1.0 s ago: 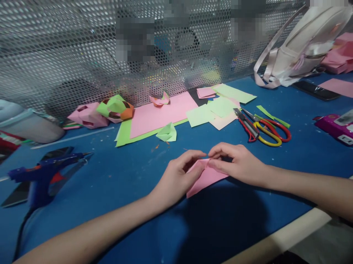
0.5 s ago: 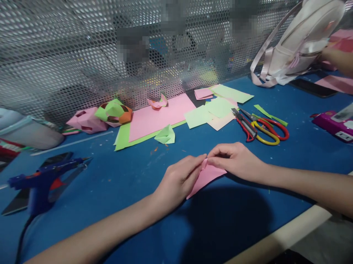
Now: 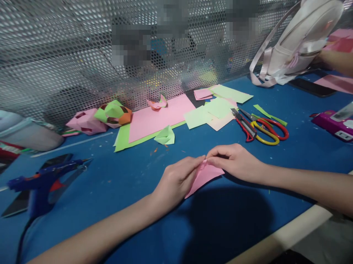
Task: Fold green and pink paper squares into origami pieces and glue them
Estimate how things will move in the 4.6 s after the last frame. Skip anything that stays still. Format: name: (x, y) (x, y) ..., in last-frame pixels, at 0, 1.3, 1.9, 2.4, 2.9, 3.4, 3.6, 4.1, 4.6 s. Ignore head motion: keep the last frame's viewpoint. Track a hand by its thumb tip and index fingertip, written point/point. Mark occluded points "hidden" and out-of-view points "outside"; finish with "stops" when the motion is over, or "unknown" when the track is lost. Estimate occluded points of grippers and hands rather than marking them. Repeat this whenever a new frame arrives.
pink origami paper: (205, 175) (205, 177) (207, 185) (208, 185) (209, 189) (208, 186) (209, 186) (207, 190) (207, 168)
left hand: (199, 168)/(208, 161) (199, 170)/(208, 167) (199, 172)/(202, 174) (200, 173)/(202, 175) (204, 175)/(206, 175) (204, 173)/(209, 179) (201, 177)/(216, 177) (201, 175)/(204, 179) (199, 163)/(192, 165)
right hand: (210, 159)/(207, 164) (209, 163)/(208, 166) (209, 169)/(206, 173) (210, 169)/(206, 174) (208, 172)/(211, 179) (211, 172)/(210, 175) (213, 171)/(211, 174) (212, 174)/(205, 176) (210, 160)/(204, 142)

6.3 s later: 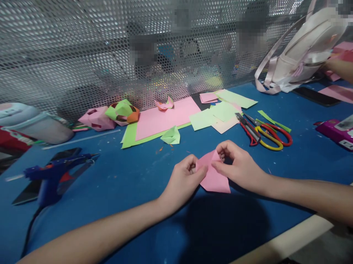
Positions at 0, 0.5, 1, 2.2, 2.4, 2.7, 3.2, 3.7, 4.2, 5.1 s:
pink origami paper: (213, 175) (212, 177) (213, 177) (215, 180) (215, 181) (215, 182) (213, 186) (214, 186) (214, 188) (216, 185)
left hand: (208, 165)/(197, 173) (203, 161)/(209, 165) (204, 161)/(212, 162) (206, 166)/(214, 160) (207, 166)/(215, 162) (207, 167)/(213, 162) (207, 167)/(212, 160) (208, 169)/(214, 163) (209, 169)/(214, 169) (205, 168)/(207, 172)
right hand: (217, 163)/(219, 156) (217, 167)/(208, 168) (218, 168)/(214, 170) (214, 168)/(215, 169) (214, 168)/(216, 169) (214, 168)/(215, 170) (215, 173)/(212, 173) (216, 171)/(214, 176) (215, 172)/(215, 174) (214, 172)/(215, 173)

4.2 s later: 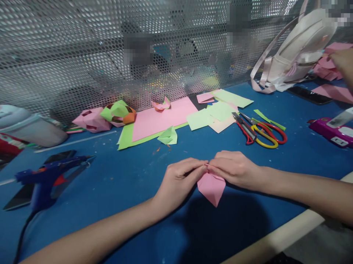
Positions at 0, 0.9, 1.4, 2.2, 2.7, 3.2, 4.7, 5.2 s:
pink origami paper: (211, 186) (212, 183) (215, 174) (208, 166) (209, 176) (208, 169) (196, 168) (199, 169)
left hand: (206, 168)/(211, 167) (201, 167)/(204, 171) (200, 166)/(201, 171) (203, 160)/(200, 156) (207, 165)/(210, 174) (206, 163)/(208, 160) (189, 155)/(199, 157) (193, 157)/(203, 161)
right hand: (212, 170)/(212, 173) (211, 170)/(212, 171) (214, 164)/(211, 167) (215, 159)/(206, 148) (214, 165)/(205, 154) (212, 160)/(211, 155) (206, 165)/(194, 163) (206, 156)/(196, 154)

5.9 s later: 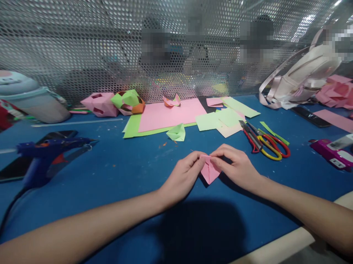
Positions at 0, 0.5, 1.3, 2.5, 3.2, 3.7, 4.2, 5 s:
pink origami paper: (210, 169) (210, 173) (211, 175) (210, 167) (211, 168) (211, 170) (211, 172) (213, 177)
left hand: (206, 157)/(211, 163) (208, 159)/(211, 162) (208, 161)/(213, 165) (205, 154)/(212, 156) (208, 157)/(211, 166) (209, 159)/(212, 168) (211, 160)/(215, 168) (212, 165)/(210, 175)

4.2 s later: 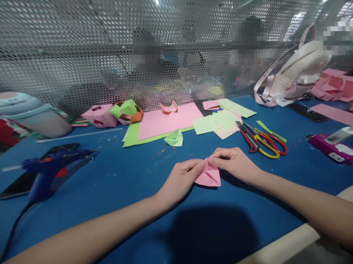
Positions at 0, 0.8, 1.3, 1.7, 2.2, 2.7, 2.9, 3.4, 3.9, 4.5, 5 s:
pink origami paper: (208, 175) (210, 180) (211, 180) (209, 178) (210, 178) (211, 181) (211, 181) (209, 183) (209, 175) (208, 172) (208, 171)
left hand: (207, 163)/(212, 170) (209, 168)/(208, 178) (210, 167)/(210, 176) (208, 165)/(208, 175) (208, 166)/(209, 173) (208, 167)/(210, 172) (208, 167)/(211, 170) (207, 167)/(210, 173) (205, 163)/(204, 166) (203, 163)/(204, 169) (204, 162)/(204, 165)
right hand: (211, 161)/(209, 165) (210, 164)/(211, 170) (211, 162)/(212, 169) (211, 163)/(210, 169) (211, 164)/(212, 170) (211, 168)/(215, 172) (211, 168)/(215, 173) (210, 170)/(214, 175) (210, 164)/(212, 171) (211, 166)/(210, 168) (211, 168)/(207, 163)

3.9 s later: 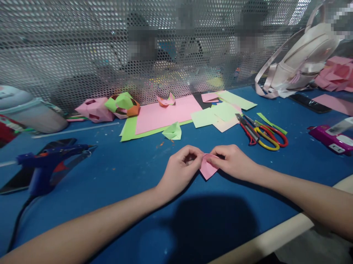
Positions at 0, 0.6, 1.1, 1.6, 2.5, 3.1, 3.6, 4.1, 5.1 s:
pink origami paper: (208, 167) (207, 165) (207, 164) (207, 165) (208, 168) (209, 166) (207, 168) (211, 156) (189, 146)
green origami piece: (173, 131) (173, 131) (173, 131) (173, 131) (173, 131) (173, 131) (173, 131) (174, 132) (180, 136)
left hand: (204, 155)/(203, 159) (201, 156)/(203, 161) (202, 155)/(203, 158) (206, 155)/(211, 156) (206, 156)/(209, 160) (209, 155)/(207, 159) (207, 161)/(202, 164) (170, 127)/(165, 122) (183, 140)/(178, 138)
right hand: (209, 157)/(211, 164) (210, 159)/(209, 161) (210, 160)/(206, 156) (211, 155)/(209, 161) (210, 157)/(210, 166) (212, 153)/(216, 165) (208, 159)/(205, 162) (212, 148)/(214, 154) (192, 138)/(190, 140)

